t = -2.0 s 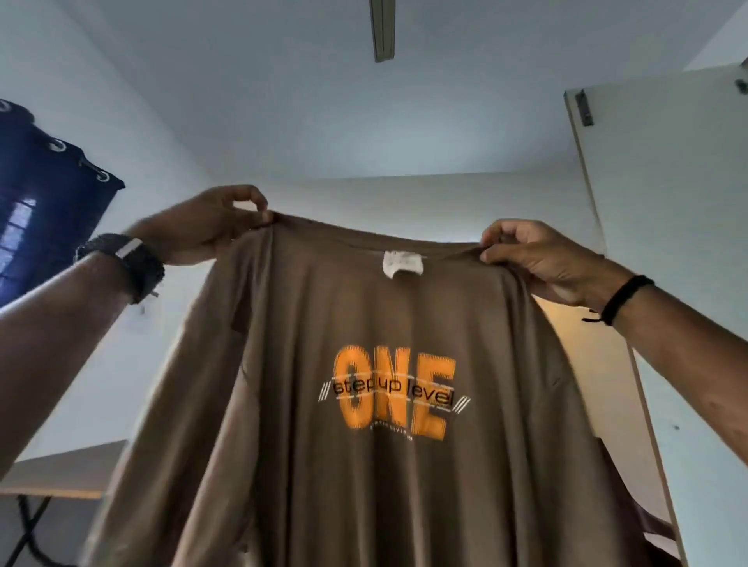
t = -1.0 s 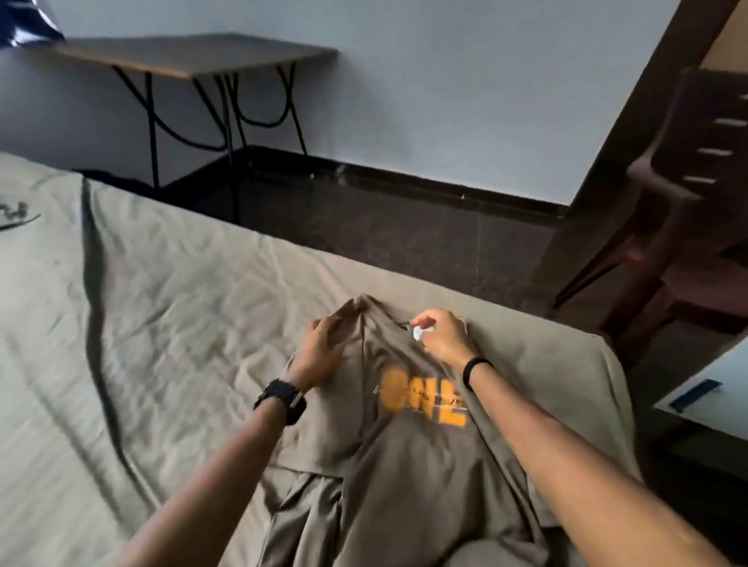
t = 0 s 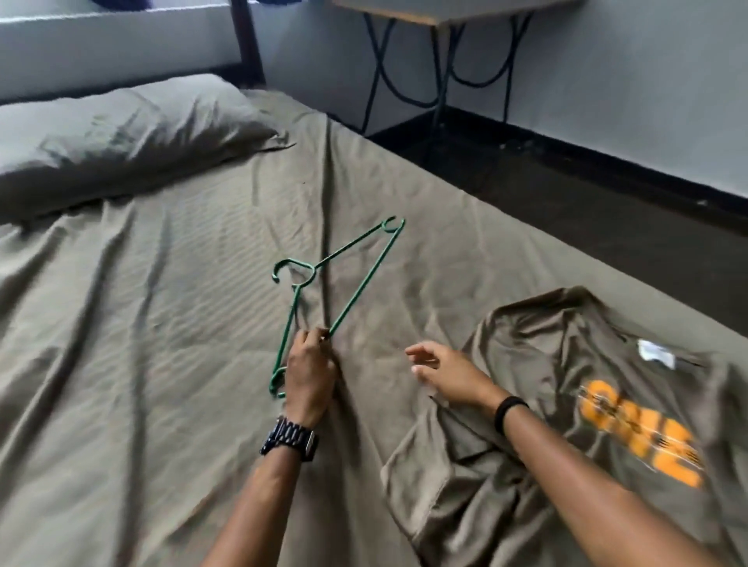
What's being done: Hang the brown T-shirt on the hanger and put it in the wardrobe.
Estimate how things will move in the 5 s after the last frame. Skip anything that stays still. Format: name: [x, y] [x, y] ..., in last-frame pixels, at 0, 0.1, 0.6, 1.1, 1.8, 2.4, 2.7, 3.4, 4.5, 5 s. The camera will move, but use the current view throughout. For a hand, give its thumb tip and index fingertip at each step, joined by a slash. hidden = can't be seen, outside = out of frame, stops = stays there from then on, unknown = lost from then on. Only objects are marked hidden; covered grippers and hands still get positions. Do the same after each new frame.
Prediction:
brown T-shirt with orange print: [596, 468] [596, 468] [596, 468] [592, 465] [603, 464] [586, 443] [579, 441] [600, 429] outside hidden
green plastic hanger: [327, 292] [394, 286] [665, 335] outside [740, 341] [643, 285] [645, 271] [654, 269] hidden hidden
left hand: [319, 352]/[327, 340] [377, 344]/[387, 336] [581, 365]/[588, 365] [602, 314]/[592, 309] [602, 306]/[614, 292] [583, 275]/[590, 278] [595, 257]/[618, 260] [600, 250]/[617, 256] unknown
right hand: [413, 370]/[404, 355] [453, 362]/[446, 353] [731, 356]/[746, 328] outside outside [708, 289]/[705, 292] [667, 358]/[640, 335] outside unknown

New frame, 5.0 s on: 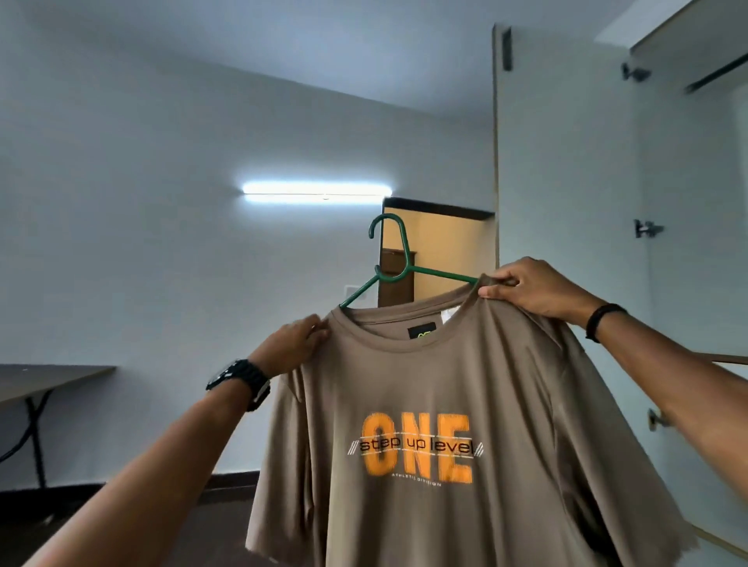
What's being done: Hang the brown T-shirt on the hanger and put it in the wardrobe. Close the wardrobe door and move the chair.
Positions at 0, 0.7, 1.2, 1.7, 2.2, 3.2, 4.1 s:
brown T-shirt with orange print: [427, 468] [602, 456] outside outside outside outside outside
green plastic hanger: [403, 274] [605, 282] [727, 268] outside outside outside outside
left hand: [326, 331]/[320, 339] [549, 302]/[552, 300] [666, 289]/[677, 288] [745, 119]/outside outside outside outside
right hand: [477, 289]/[480, 297] [718, 299]/[713, 298] outside outside outside outside outside

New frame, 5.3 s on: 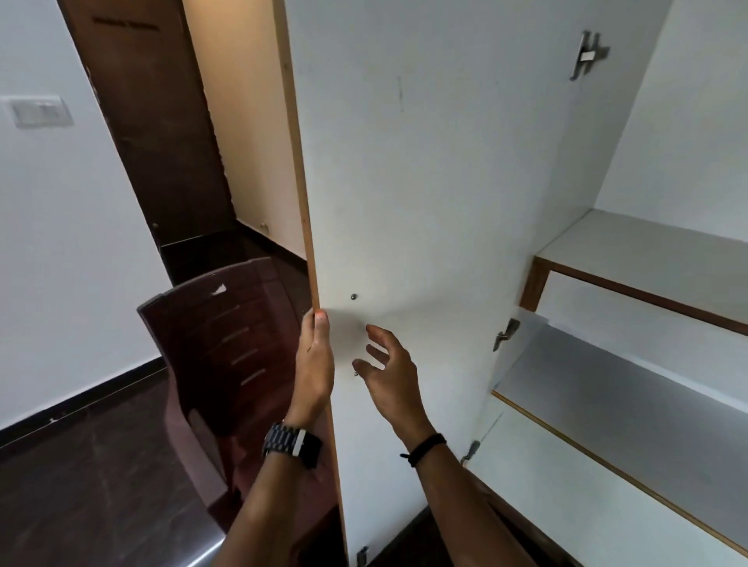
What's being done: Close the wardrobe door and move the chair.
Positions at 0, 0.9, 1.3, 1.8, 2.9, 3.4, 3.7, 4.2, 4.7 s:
wooden wardrobe door with handle and knob: [421, 234] [680, 295] [746, 232] [702, 219] outside outside outside outside [682, 204]
left hand: [321, 307]/[330, 299] [734, 473]/outside outside outside unknown
right hand: [354, 362]/[363, 326] outside outside outside unknown

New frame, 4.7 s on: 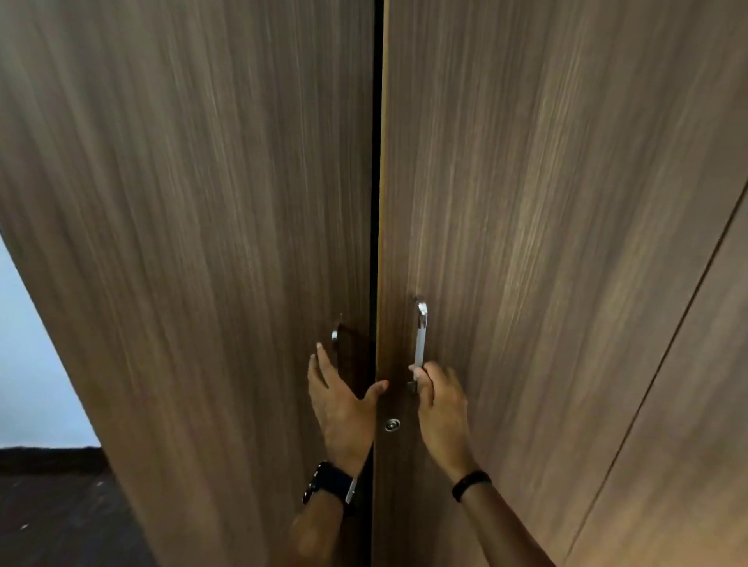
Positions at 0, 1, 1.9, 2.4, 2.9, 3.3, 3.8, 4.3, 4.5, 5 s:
wooden wardrobe door with handle and knob: [216, 257] [224, 275] [285, 484] stops
wooden wardrobe door with handle and keyhole: [538, 257] [513, 261] [469, 329] hidden hidden hidden hidden hidden hidden hidden
left hand: [388, 384]/[322, 343] [376, 345]/[345, 336] [271, 486]/[258, 449] outside outside outside outside outside outside outside
right hand: [419, 373]/[409, 375] [399, 331]/[399, 344] [308, 492]/[294, 478] outside outside outside outside outside outside [14, 549]/[76, 548]

